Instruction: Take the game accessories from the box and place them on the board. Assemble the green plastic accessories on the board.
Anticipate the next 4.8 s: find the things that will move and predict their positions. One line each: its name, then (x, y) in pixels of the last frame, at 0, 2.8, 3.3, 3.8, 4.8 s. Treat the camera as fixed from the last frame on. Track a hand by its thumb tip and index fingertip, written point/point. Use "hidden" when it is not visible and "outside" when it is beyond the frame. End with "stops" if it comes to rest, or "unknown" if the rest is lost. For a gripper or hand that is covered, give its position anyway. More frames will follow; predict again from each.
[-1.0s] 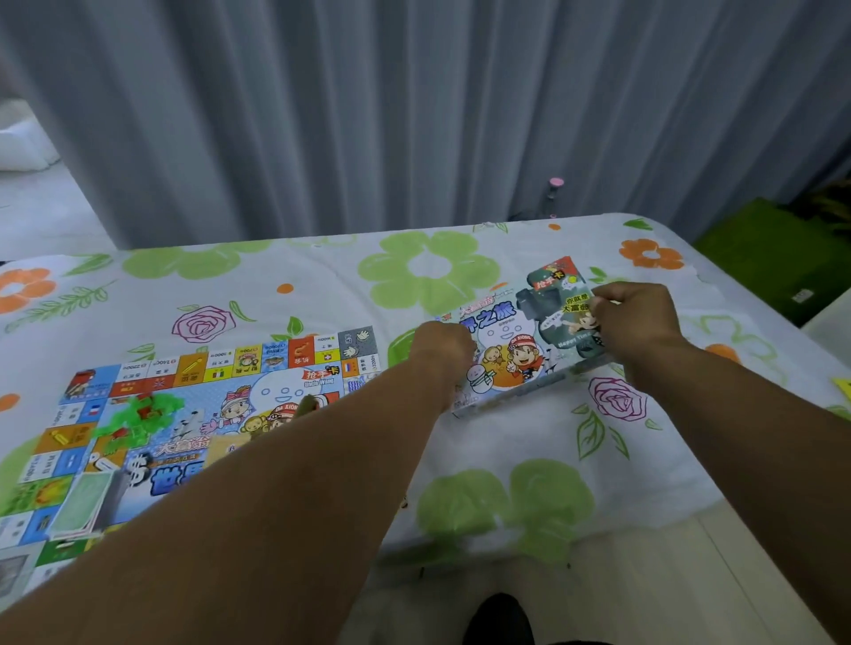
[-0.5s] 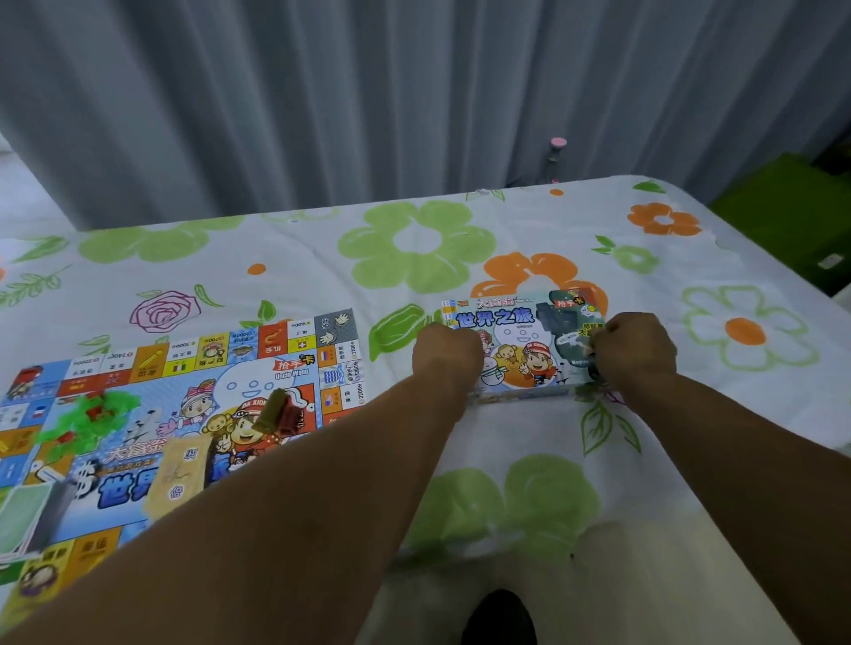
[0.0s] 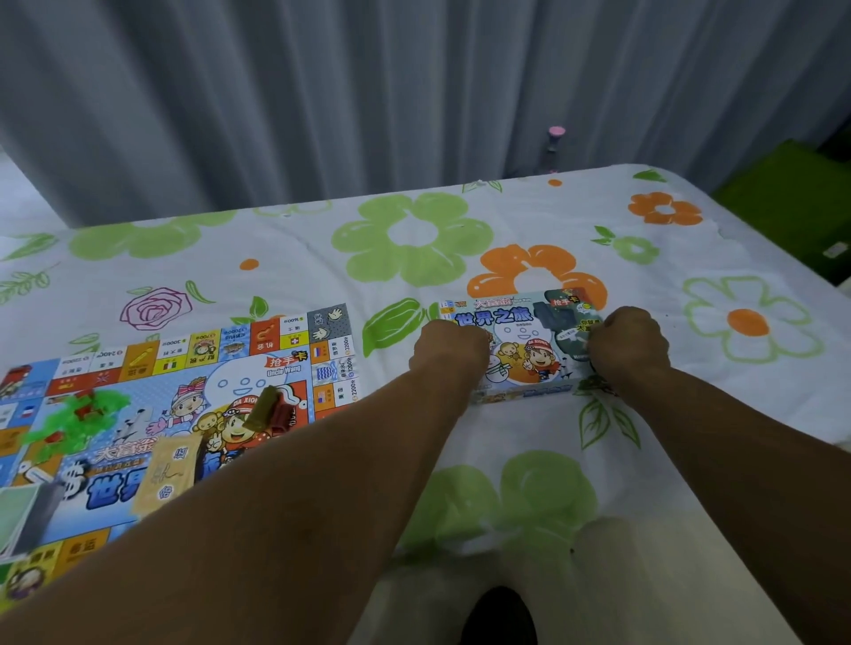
colorful board game box: (524, 344) (457, 353) stops
right hand: (596, 333)/(607, 336) (153, 385)/(163, 378) (124, 407)/(111, 381) (134, 408)/(119, 387) (125, 397)/(99, 397)

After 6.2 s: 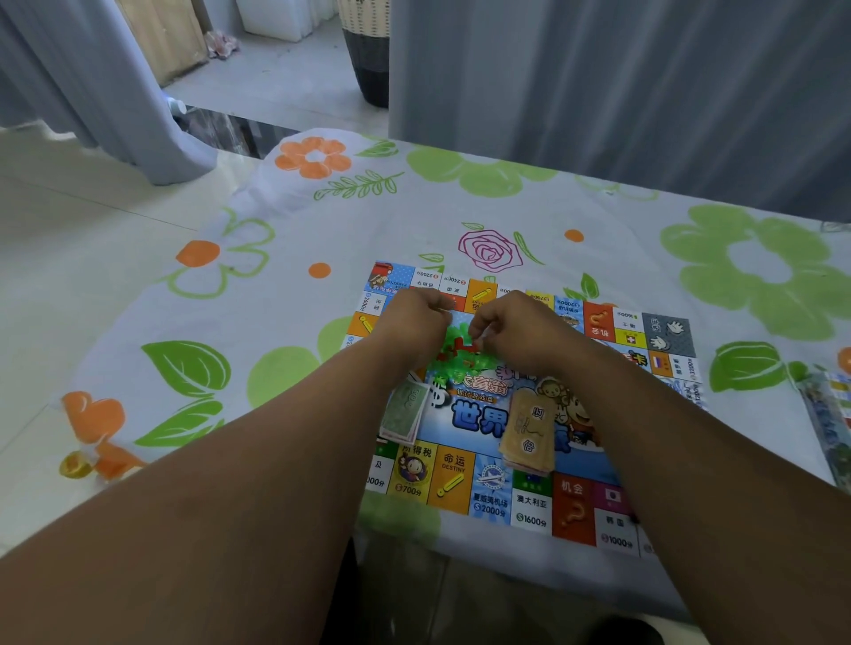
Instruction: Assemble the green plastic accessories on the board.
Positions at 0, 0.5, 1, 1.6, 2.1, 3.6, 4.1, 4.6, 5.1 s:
left hand: (433, 319)/(451, 306) (438, 334)/(468, 313) (379, 304)/(394, 294) (382, 316)/(392, 311) (390, 309)/(391, 295) (391, 303)/(393, 297) (384, 302)/(389, 290) (386, 320)/(397, 302) (392, 321)/(397, 301)
right hand: (480, 340)/(470, 339) (502, 332)/(516, 344) (454, 295)/(451, 300) (413, 303)/(399, 297) (424, 308)/(412, 292) (477, 343)/(465, 347) (449, 305)/(452, 308) (411, 314)/(416, 322) (417, 325)/(410, 318)

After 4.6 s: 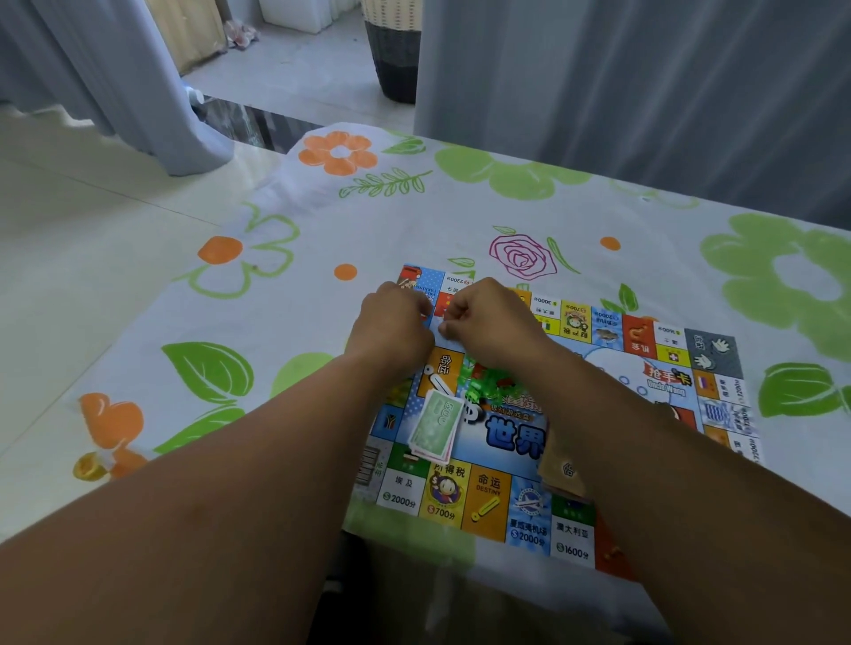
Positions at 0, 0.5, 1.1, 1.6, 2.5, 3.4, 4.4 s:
small red plastic house: hidden hidden (456, 330) (436, 323) hidden hidden hidden
small red plastic house: hidden hidden hidden hidden (518, 370) hidden (449, 314)
left hand: (415, 327)/(425, 308) (421, 328)/(426, 307) (423, 324)/(426, 306) (424, 325)/(428, 313) (430, 321)/(427, 322) (430, 319)/(427, 326) (431, 316)/(429, 305)
right hand: (442, 321)/(447, 330) (448, 334)/(440, 326) (462, 332)/(471, 332) (445, 324)/(452, 325) (515, 338)/(505, 328) (512, 352)/(532, 354) (461, 322)/(457, 316)

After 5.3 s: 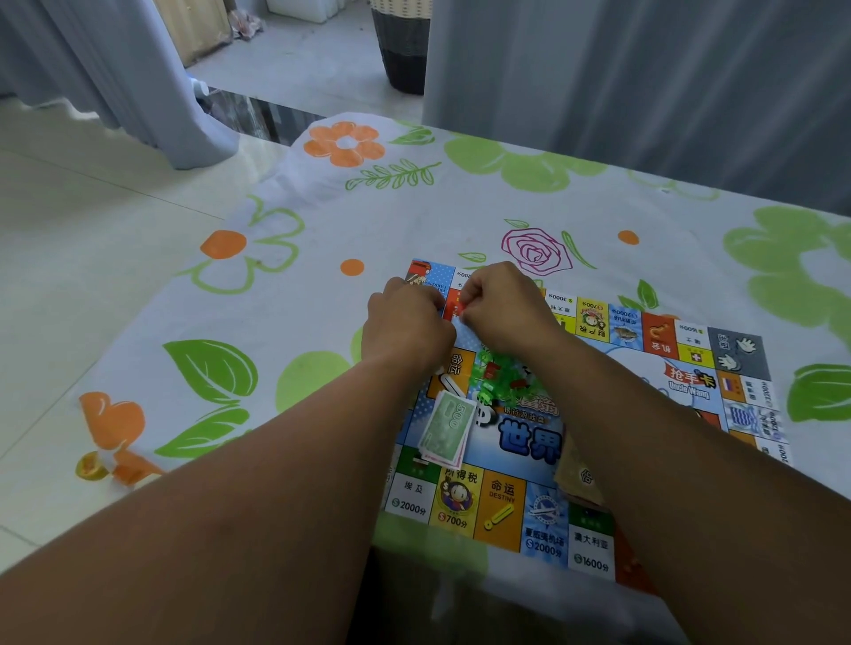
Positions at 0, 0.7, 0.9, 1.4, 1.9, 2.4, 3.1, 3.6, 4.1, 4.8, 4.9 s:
small red plastic house: (491, 371) (491, 371) (491, 371) (492, 371) (477, 350) (462, 330) (450, 322) stops
right hand: (474, 314)/(462, 310) (502, 323)/(491, 315) (500, 348)/(475, 356) (511, 359)/(485, 362) (473, 312)/(475, 324) (462, 319)/(470, 330) (454, 322)/(471, 327) (455, 324)/(474, 327) (498, 357)/(484, 349) (503, 359)/(506, 360) (503, 354)/(517, 353)

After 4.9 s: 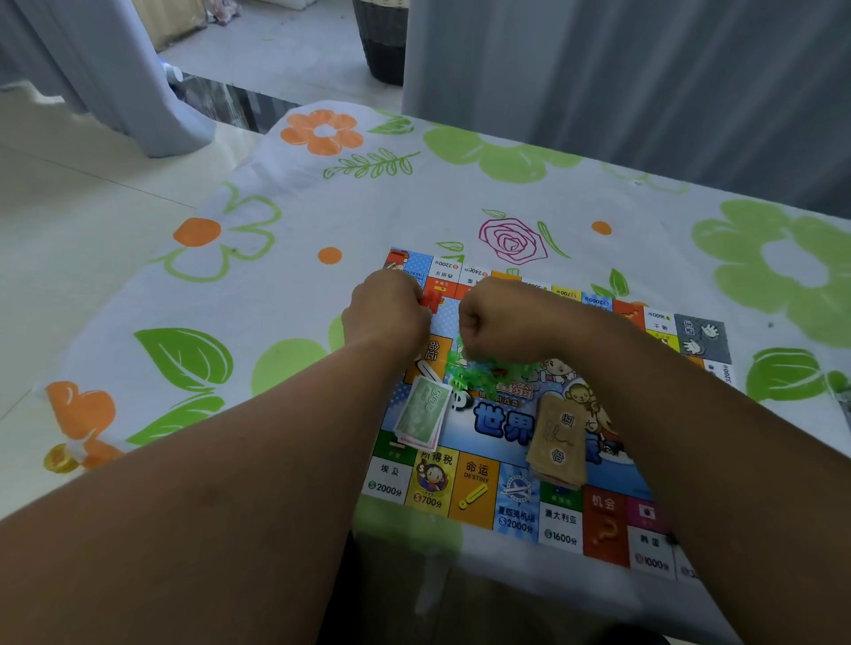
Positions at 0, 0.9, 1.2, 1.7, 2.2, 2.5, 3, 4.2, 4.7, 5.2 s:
small red plastic house: (499, 372) (499, 372) (499, 372) (499, 372) hidden hidden hidden (455, 320) (448, 312) (443, 313)
right hand: (479, 340)/(492, 339) (454, 309)/(454, 302) (449, 302)/(451, 300) (446, 305)/(448, 299) (507, 348)/(482, 352) (506, 368)/(486, 369) (513, 379)/(505, 379) (463, 318)/(472, 320) (453, 314)/(462, 313) (454, 318)/(470, 320)

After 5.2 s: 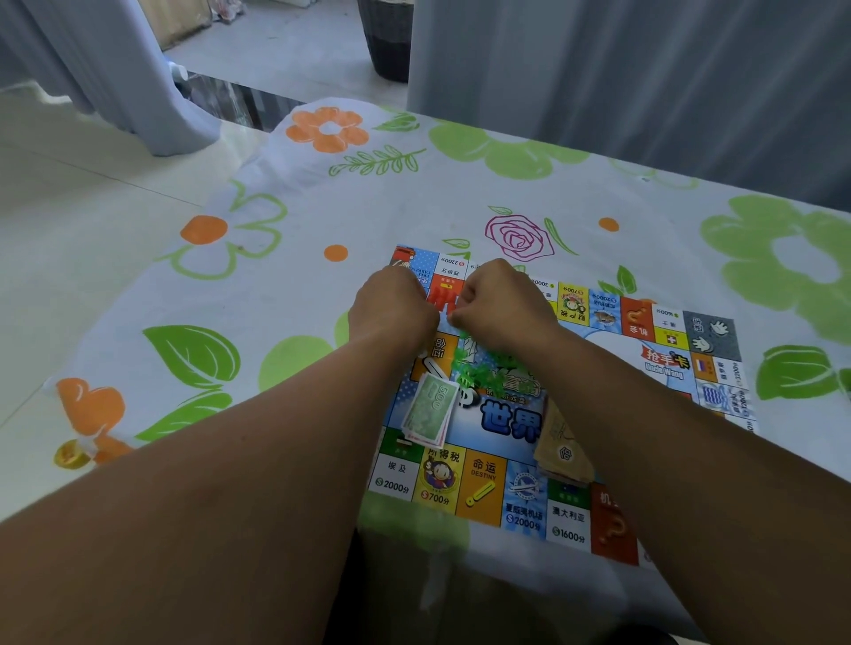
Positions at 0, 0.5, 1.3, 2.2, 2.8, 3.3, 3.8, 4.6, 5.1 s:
small green plastic house: hidden hidden hidden (473, 316) (464, 302) stops
right hand: (461, 315)/(477, 317) (457, 309)/(466, 313) (480, 344)/(473, 324) (473, 318)/(478, 300) (465, 301)/(469, 300) (461, 302)/(470, 301) (463, 321)/(480, 327) (469, 318)/(483, 309) (484, 305)/(472, 294)

